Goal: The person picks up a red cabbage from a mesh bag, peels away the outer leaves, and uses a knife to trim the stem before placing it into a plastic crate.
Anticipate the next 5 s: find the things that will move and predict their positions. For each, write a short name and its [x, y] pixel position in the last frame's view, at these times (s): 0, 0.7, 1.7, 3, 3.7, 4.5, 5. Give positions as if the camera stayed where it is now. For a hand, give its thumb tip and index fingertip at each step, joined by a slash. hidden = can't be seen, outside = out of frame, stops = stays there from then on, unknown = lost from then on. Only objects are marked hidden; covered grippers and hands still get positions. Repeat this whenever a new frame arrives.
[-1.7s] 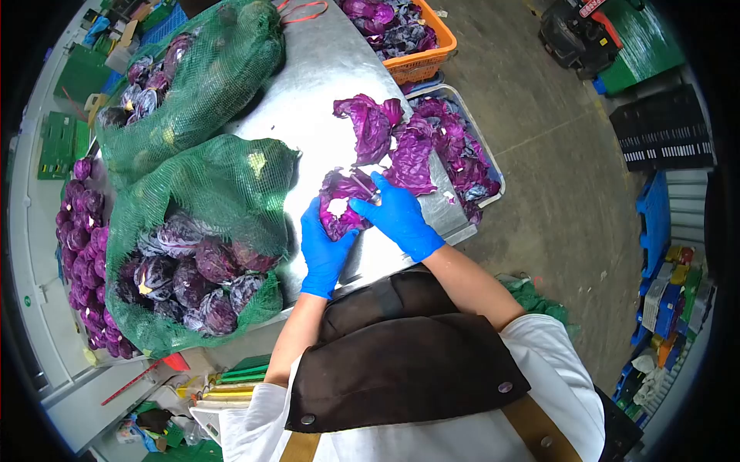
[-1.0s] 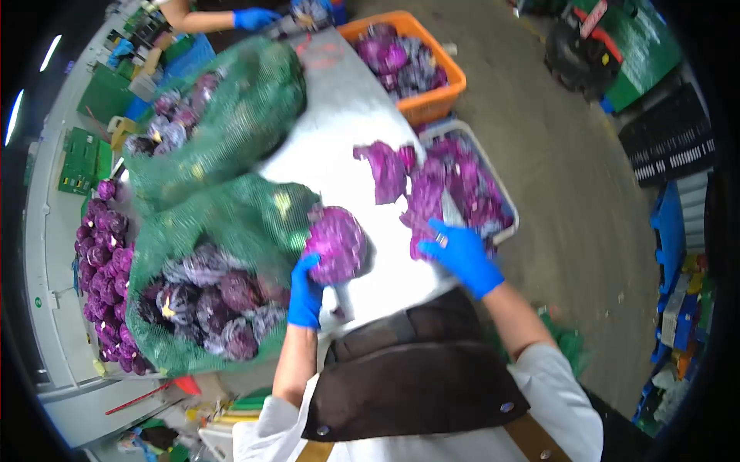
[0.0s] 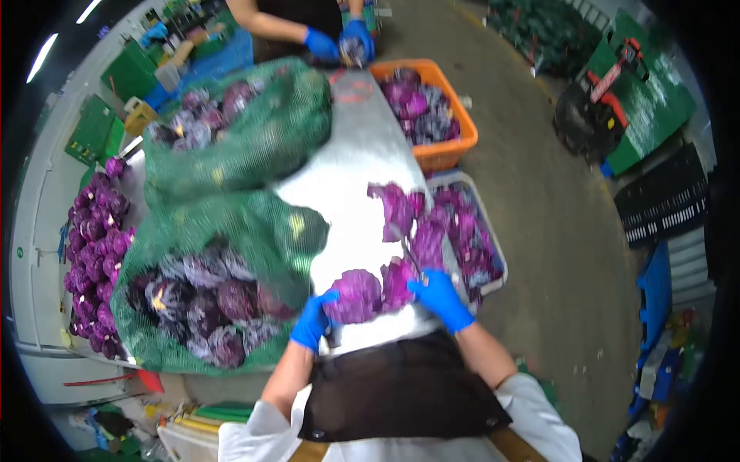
red cabbage: [354, 297] [326, 289] [367, 294] [273, 337] [94, 297] hidden hidden
knife with curved blade: [413, 262] [426, 228] [390, 270] hidden hidden hidden [309, 237]
bunch of loose purple cabbage leaves: [409, 228] [409, 228] [409, 228] [423, 212] hidden hidden hidden
left hand: [334, 294]/[343, 286] [323, 288]/[326, 268] [338, 287]/[358, 275] [249, 352]/[256, 322] [83, 308]/[88, 294] [80, 308]/[82, 297] [156, 313]/[157, 305]
right hand: [406, 284]/[415, 283] [408, 238]/[423, 221] [394, 306]/[397, 301] [408, 228]/[406, 231] [389, 237]/[392, 243] [358, 264]/[361, 264] [297, 268]/[298, 256]

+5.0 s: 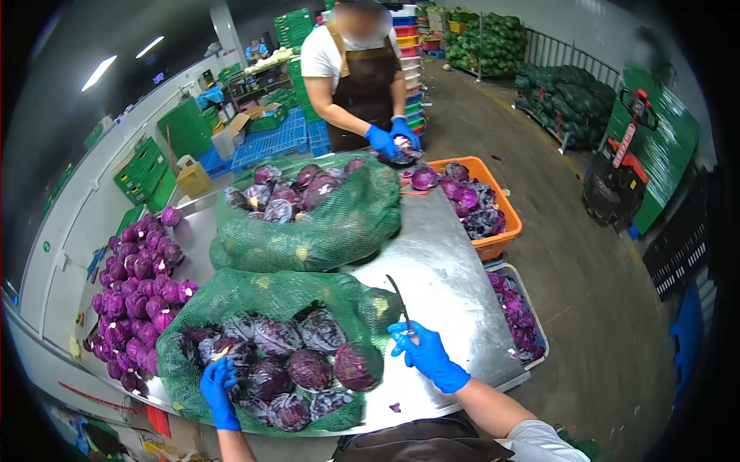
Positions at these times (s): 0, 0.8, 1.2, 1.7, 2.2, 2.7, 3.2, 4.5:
red cabbage: [229, 356] [229, 356] [229, 356] [229, 356] [229, 356] [229, 356] [229, 356] [303, 372]
knife with curved blade: [405, 313] [458, 307] [440, 351] [473, 329] [511, 338] [348, 372] [320, 382] [427, 347]
left hand: [222, 367]/[222, 359] [307, 389]/[288, 380] [297, 409]/[282, 400] [294, 382]/[281, 369] [305, 364]/[293, 352] [259, 399]/[246, 389] [92, 271]/[65, 279] [273, 385]/[281, 358]
right hand: [394, 339]/[391, 330] [457, 323]/[452, 313] [432, 364]/[426, 356] [463, 332]/[456, 327] [500, 340]/[493, 336] [356, 390]/[349, 381] [325, 399]/[320, 394] [421, 369]/[417, 358]

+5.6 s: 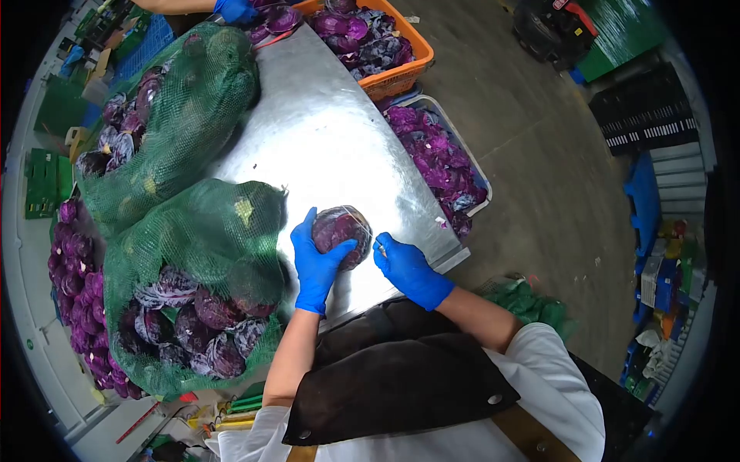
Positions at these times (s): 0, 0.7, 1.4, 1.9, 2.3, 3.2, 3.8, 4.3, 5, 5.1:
red cabbage: [341, 236] [343, 241] [352, 255] [344, 254] [345, 260] [337, 259] [337, 255] [342, 247] [322, 262] [322, 259]
knife with curved blade: [375, 240] [370, 223] [371, 237] [366, 227] [371, 227] [357, 243] [368, 205] [358, 231] [386, 191] [367, 194]
left hand: [352, 244]/[312, 211] [353, 253]/[319, 217] [363, 280]/[327, 225] [365, 275]/[324, 234] [362, 278]/[322, 240] [346, 281]/[308, 237] [357, 276]/[306, 236] [358, 274]/[306, 231] [337, 283]/[296, 244] [336, 279]/[295, 243]
right hand: [377, 252]/[381, 243] [376, 243]/[367, 211] [363, 251]/[362, 223] [355, 233]/[360, 215] [360, 235]/[366, 219] [346, 256]/[352, 223] [364, 219]/[372, 215] [346, 249]/[351, 212] [383, 202]/[396, 197] [364, 219]/[384, 201]

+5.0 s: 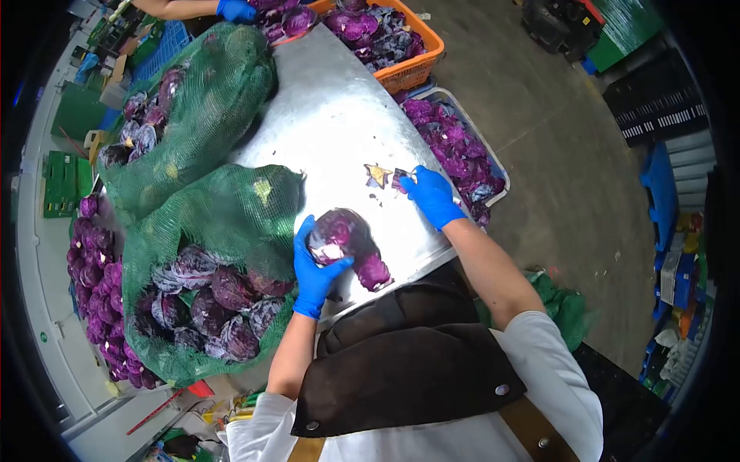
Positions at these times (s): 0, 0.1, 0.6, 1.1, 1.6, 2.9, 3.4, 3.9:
red cabbage: [338, 238] [338, 235] [337, 232] [336, 219] [340, 218] [341, 236] [352, 241] [349, 222]
knife with curved blade: [401, 173] [381, 172] [382, 190] [336, 218] [337, 210] [376, 204] [377, 207] [383, 203]
left hand: [352, 259]/[313, 221] [351, 254]/[311, 220] [351, 248]/[311, 215] [355, 237]/[308, 207] [365, 234]/[309, 206] [354, 252]/[316, 218] [360, 269]/[342, 220] [361, 242]/[317, 210]
right hand: [399, 183]/[411, 179] [378, 195]/[398, 180] [373, 218]/[375, 209] [350, 235]/[357, 198] [352, 226]/[361, 196] [357, 215]/[365, 199] [362, 221]/[362, 211] [367, 215]/[375, 205]

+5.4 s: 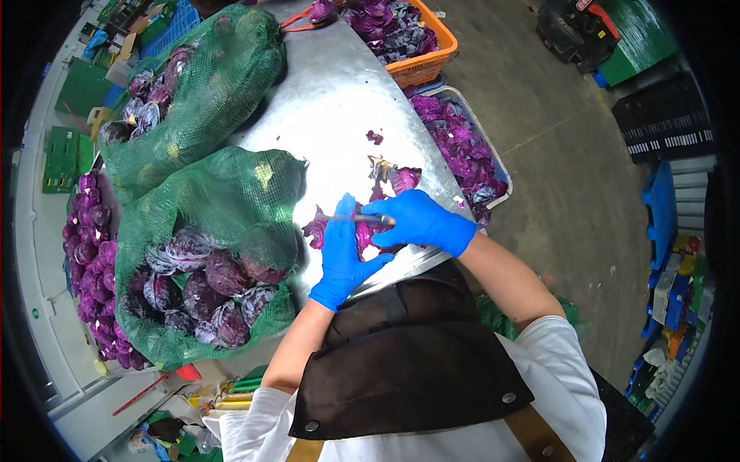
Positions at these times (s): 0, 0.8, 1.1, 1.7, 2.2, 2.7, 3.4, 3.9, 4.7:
red cabbage: [364, 234] [351, 244] [339, 262] [346, 256] [342, 248] [356, 258] [346, 247] [341, 247] [237, 303]
knife with curved blade: [364, 218] [374, 179] [384, 183] [393, 191] [334, 195] [351, 202] [357, 234] [408, 206] [383, 227]
bunch of loose purple cabbage leaves: hidden [387, 223] [378, 224] [391, 210] [391, 171] [391, 171] [391, 171] [391, 171] [377, 177]
star-shaped cabbage stem piece: [380, 166] [380, 166] [380, 166] [380, 166] [380, 166] [380, 166] [380, 166] [380, 166] [338, 148]
left hand: [390, 257]/[349, 201] [373, 268]/[349, 219] [351, 287]/[331, 235] [362, 288]/[333, 227] [352, 279]/[316, 207] [364, 293]/[336, 216] [335, 241]/[326, 223] [308, 242]/[321, 229] [240, 294]/[243, 265]
right hand: [376, 246]/[361, 210] [375, 212]/[385, 187] [386, 214]/[398, 190] [402, 210]/[407, 202] [352, 204]/[363, 198] [368, 218]/[378, 211] [363, 259]/[353, 235] [392, 224]/[386, 216] [359, 220]/[361, 215]

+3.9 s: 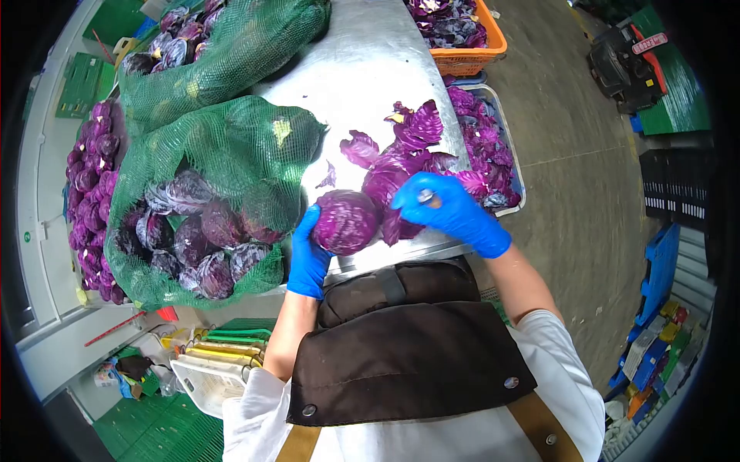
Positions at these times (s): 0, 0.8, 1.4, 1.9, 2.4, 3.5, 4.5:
red cabbage: [345, 222] [226, 258] [87, 252] hidden hidden hidden hidden
red cabbage: [215, 276] [215, 276] [215, 276] [215, 276] [215, 276] [213, 278] [363, 199]
knife with curved blade: [425, 198] [391, 210] [451, 108] [375, 118] [366, 178] [230, 261] [399, 216]
left hand: [312, 209]/[328, 199] [232, 249]/[240, 220] [82, 269]/[83, 250] [52, 250]/[56, 230] [95, 271]/[104, 253] [218, 279]/[190, 283] [370, 214]/[338, 176]
right hand: [405, 212]/[400, 202] [370, 197]/[372, 193] [439, 132]/[441, 124] [371, 150]/[372, 141] [350, 177]/[353, 169] [233, 278]/[233, 268] [397, 223]/[401, 222]

